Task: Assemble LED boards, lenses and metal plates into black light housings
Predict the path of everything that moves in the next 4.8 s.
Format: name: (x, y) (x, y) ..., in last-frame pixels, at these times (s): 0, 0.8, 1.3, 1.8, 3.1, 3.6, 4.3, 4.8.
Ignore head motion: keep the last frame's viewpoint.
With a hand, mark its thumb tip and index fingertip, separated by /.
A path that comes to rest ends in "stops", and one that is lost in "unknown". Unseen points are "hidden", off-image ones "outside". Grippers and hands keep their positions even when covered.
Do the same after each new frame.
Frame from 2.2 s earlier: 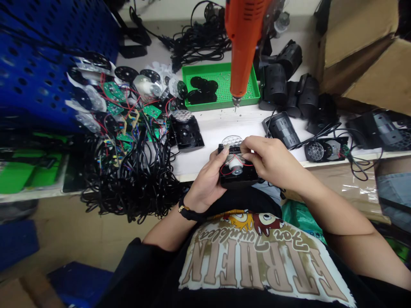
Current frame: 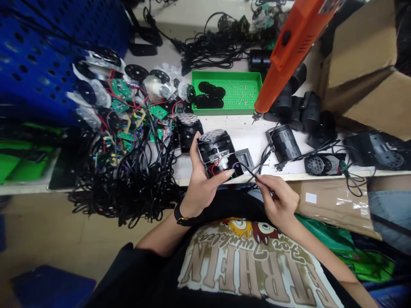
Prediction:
black light housing base with cord: (218, 155) (219, 160) (224, 161) (219, 159) (223, 166) (214, 163) (212, 162) (232, 169)
curved black housing cover: (284, 143) (284, 143) (284, 143) (294, 146) (241, 163) (227, 157) (224, 158) (238, 179)
silver motor and lens assembly: (218, 161) (221, 166) (226, 167) (222, 163) hidden hidden hidden hidden
left hand: (236, 172)/(200, 133) (242, 176)/(195, 140) (243, 174)/(205, 140) (238, 171)/(204, 139) unknown
right hand: (260, 186)/(255, 180) (247, 182)/(243, 184) (255, 181)/(251, 174) (289, 158)/(309, 135) (233, 186)/(253, 147) (233, 186)/(242, 143) (230, 189)/(240, 151) (249, 170)/(237, 160)

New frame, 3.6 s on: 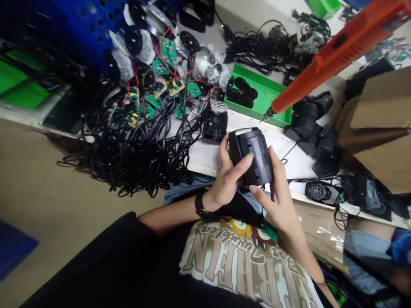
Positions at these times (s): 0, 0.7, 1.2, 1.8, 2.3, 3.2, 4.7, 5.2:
black light housing base with cord: (239, 158) (239, 156) (258, 169) (254, 150) (250, 168) (250, 178) (260, 191) (304, 206)
curved black housing cover: (252, 157) (251, 156) (264, 181) (252, 157) (250, 179) (252, 190) (265, 179) (314, 204)
left hand: (249, 156)/(231, 131) (259, 163)/(235, 134) (262, 203)/(257, 155) (248, 161)/(244, 141) (237, 194)/(238, 154) (232, 184)/(232, 169) (269, 162)/(264, 167) (325, 208)/(302, 183)
right hand: (250, 186)/(271, 148) (246, 188)/(269, 155) (283, 176)/(262, 162) (263, 188)/(263, 159) (260, 201)/(273, 163) (277, 194)/(273, 191) (265, 196)/(280, 183) (281, 225)/(322, 191)

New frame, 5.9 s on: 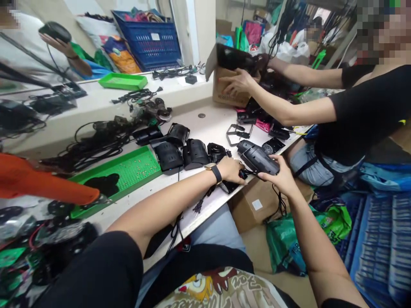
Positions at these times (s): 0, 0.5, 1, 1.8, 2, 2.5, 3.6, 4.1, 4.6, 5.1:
black light housing base with cord: (257, 163) (239, 163) (239, 167) (236, 157) (236, 158) (239, 165) (246, 156) (246, 158) (242, 155) hidden
curved black housing cover: (259, 158) (240, 159) (241, 162) (238, 153) (239, 155) (241, 162) (247, 153) (248, 154) (243, 152) hidden
open black housing half: (231, 181) (215, 193) stops
left hand: (248, 184)/(247, 168) (236, 191)/(233, 179) (244, 167)/(240, 158) (235, 142)/(234, 147) (242, 145)/(237, 150) (246, 150)/(235, 151) (249, 142)/(243, 145) (250, 142)/(238, 143) (240, 135)/(235, 138) (215, 201)/(209, 186)
right hand: (259, 173)/(268, 157) (239, 171)/(246, 155) (237, 182)/(255, 156) (262, 185)/(260, 194) (267, 174)/(267, 180) (251, 157)/(259, 141) (259, 156)/(261, 140) (260, 158)/(260, 141) (270, 163)/(275, 148) (251, 178)/(250, 173)

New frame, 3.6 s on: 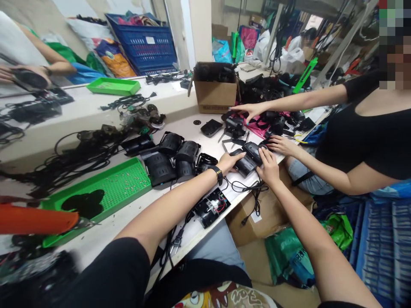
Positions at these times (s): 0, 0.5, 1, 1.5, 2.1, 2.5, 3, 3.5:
open black housing half: (212, 208) (212, 208) (212, 208) (212, 209) (217, 203) (195, 230) (140, 273) (104, 293)
wired LED board and lens assembly: (215, 205) (215, 205) (215, 205) (213, 207) (218, 202) (196, 228) (149, 266) (109, 292)
left hand: (247, 152)/(240, 155) (248, 152)/(235, 152) (238, 147)/(232, 149) (211, 223)/(205, 204) (210, 223)/(207, 201) (181, 269)/(178, 217) outside/(130, 250) outside/(100, 262)
right hand: (258, 166)/(259, 149) (258, 167)/(259, 151) (270, 174)/(274, 158) (249, 191)/(248, 185) (221, 217)/(226, 192) (203, 258)/(215, 205) outside/(178, 239) (149, 294)/(146, 272)

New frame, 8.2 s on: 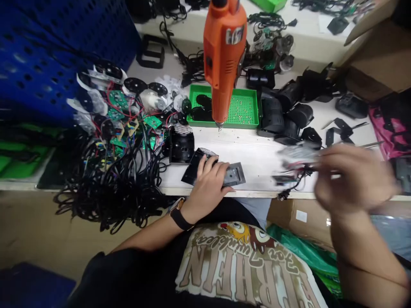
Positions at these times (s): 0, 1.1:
wired LED board and lens assembly: (299, 160) (231, 177)
left hand: (232, 187)/(230, 164) (235, 194)/(232, 172)
right hand: (317, 159)/(309, 158) (234, 177)/(240, 178)

